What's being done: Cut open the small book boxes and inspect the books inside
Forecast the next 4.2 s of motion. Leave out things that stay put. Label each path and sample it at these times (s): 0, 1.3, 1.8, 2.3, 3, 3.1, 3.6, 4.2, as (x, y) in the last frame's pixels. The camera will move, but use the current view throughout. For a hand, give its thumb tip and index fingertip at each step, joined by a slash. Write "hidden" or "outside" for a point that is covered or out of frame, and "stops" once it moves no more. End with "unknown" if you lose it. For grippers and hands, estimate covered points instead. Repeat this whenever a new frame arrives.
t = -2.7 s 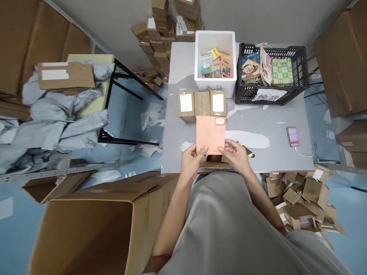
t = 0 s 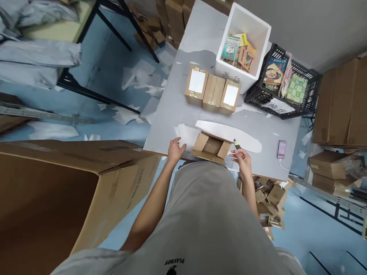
open small cardboard box: (212, 148) (212, 148) (212, 148) (212, 148) (216, 152) (214, 151) (216, 157) (254, 213)
translucent white wrapping: (185, 134) (222, 152) (215, 146) (220, 147) (213, 149) (213, 148) (216, 150) (244, 200)
left hand: (186, 144)/(181, 137) (223, 159)/(220, 153) (208, 147)/(211, 147) (213, 149)/(217, 148) (202, 144)/(203, 141) (196, 141)/(196, 139) (201, 145)/(200, 143) (245, 191)/(243, 184)
right hand: (235, 149)/(236, 152) (226, 159)/(225, 158) (217, 153)/(213, 151) (227, 157)/(225, 150) (231, 154)/(230, 151) (228, 153)/(228, 152) (225, 161)/(225, 160) (246, 216)/(243, 212)

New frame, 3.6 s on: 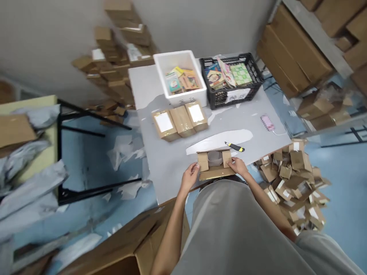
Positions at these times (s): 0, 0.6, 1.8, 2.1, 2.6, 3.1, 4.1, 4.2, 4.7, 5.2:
open small cardboard box: (215, 164) (274, 185) hidden hidden hidden hidden hidden hidden hidden hidden
translucent white wrapping: (215, 159) (261, 180) hidden hidden hidden hidden hidden hidden hidden hidden
taped cardboard box with white labels: (165, 125) (165, 125) (165, 125) (165, 125) (165, 125) (165, 125) (181, 158) (194, 159) (211, 161) (210, 163)
left hand: (199, 164)/(198, 163) (259, 173)/(256, 169) (299, 181)/(300, 180) (261, 161)/(258, 157) (198, 168)/(197, 164) (174, 139)/(168, 134) (187, 170)/(164, 164) (197, 173)/(180, 162) (205, 173)/(207, 161) (207, 177)/(197, 167)
right hand: (228, 162)/(228, 162) (278, 193)/(274, 191) (314, 193)/(307, 190) (284, 158)/(280, 156) (223, 150)/(223, 149) (196, 149)/(197, 149) (209, 153)/(210, 151) (212, 155)/(212, 149) (224, 164)/(221, 155) (222, 168)/(222, 158)

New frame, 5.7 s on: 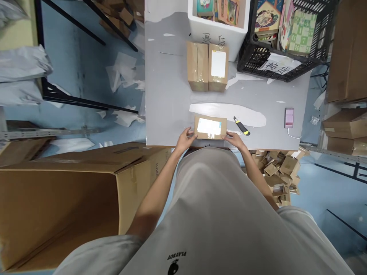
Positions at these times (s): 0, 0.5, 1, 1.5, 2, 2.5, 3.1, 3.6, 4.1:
left hand: (196, 135)/(191, 127) (193, 134)/(193, 133) (190, 130)/(193, 129) (189, 129)/(192, 128) (187, 132)/(187, 128) (196, 137)/(193, 127) (194, 135)/(194, 130) (194, 135)/(192, 134) (196, 136)/(189, 133)

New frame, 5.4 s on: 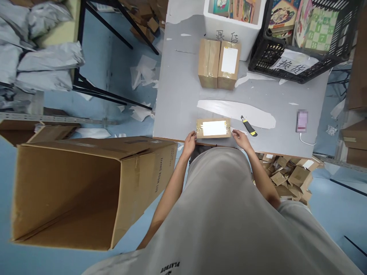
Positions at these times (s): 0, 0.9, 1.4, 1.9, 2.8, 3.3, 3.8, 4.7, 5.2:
taped cardboard box with white labels: (213, 128) (211, 127) (225, 126) (231, 126) (204, 125) (196, 126) (184, 125) (187, 126) (215, 129)
left hand: (197, 134)/(198, 128) (197, 133)/(198, 129) (223, 141)/(221, 130) (234, 144)/(235, 136) (190, 127)/(190, 125) (186, 129)/(188, 128) unknown
right hand: (230, 133)/(230, 131) (225, 132)/(224, 130) (237, 129)/(238, 128) (242, 128)/(239, 129) (209, 139)/(208, 130) (195, 144)/(190, 130) (181, 142)/(180, 131) (182, 140)/(184, 131) (228, 130)/(232, 128)

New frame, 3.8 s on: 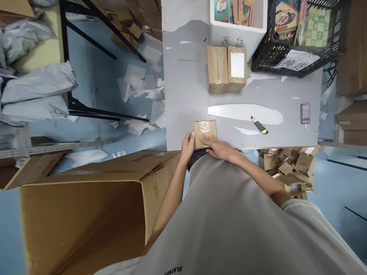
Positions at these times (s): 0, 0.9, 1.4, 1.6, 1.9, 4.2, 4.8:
taped cardboard box with white labels: (205, 134) (208, 134) (230, 131) (232, 131) (240, 131) (232, 126) (232, 129)
right hand: (207, 150)/(201, 140) (207, 148)/(205, 139) (245, 131)/(246, 128) (245, 131)/(245, 131) (256, 131)/(254, 130) (250, 123)/(245, 123) (256, 125)/(257, 121)

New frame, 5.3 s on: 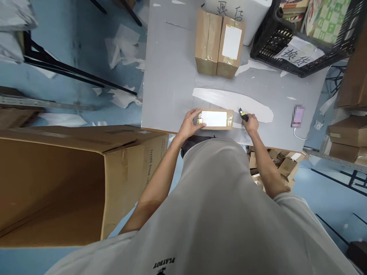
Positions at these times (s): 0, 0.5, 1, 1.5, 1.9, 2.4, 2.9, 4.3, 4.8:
taped cardboard box with white labels: (214, 119) (215, 120) (212, 119) (213, 120) (213, 119) (215, 120) (209, 121) (222, 117) (222, 117)
black and yellow utility knife: (245, 116) (242, 112) (212, 119) (211, 118) (210, 118) (247, 119) (244, 120) (239, 110) (218, 125)
left hand: (207, 124)/(202, 111) (206, 126)/(203, 111) (206, 126)/(204, 111) (207, 126)/(205, 111) (207, 126)/(205, 111) (204, 125)/(204, 112) (196, 123)/(194, 112) (210, 113)/(208, 109) (211, 113)/(207, 109)
right hand: (244, 121)/(245, 116) (238, 108)/(237, 111) (209, 121)/(208, 117) (208, 120)/(208, 117) (209, 118)/(209, 117) (242, 120)/(240, 120) (240, 121)/(239, 122) (231, 110)/(236, 117) (215, 129)/(217, 117)

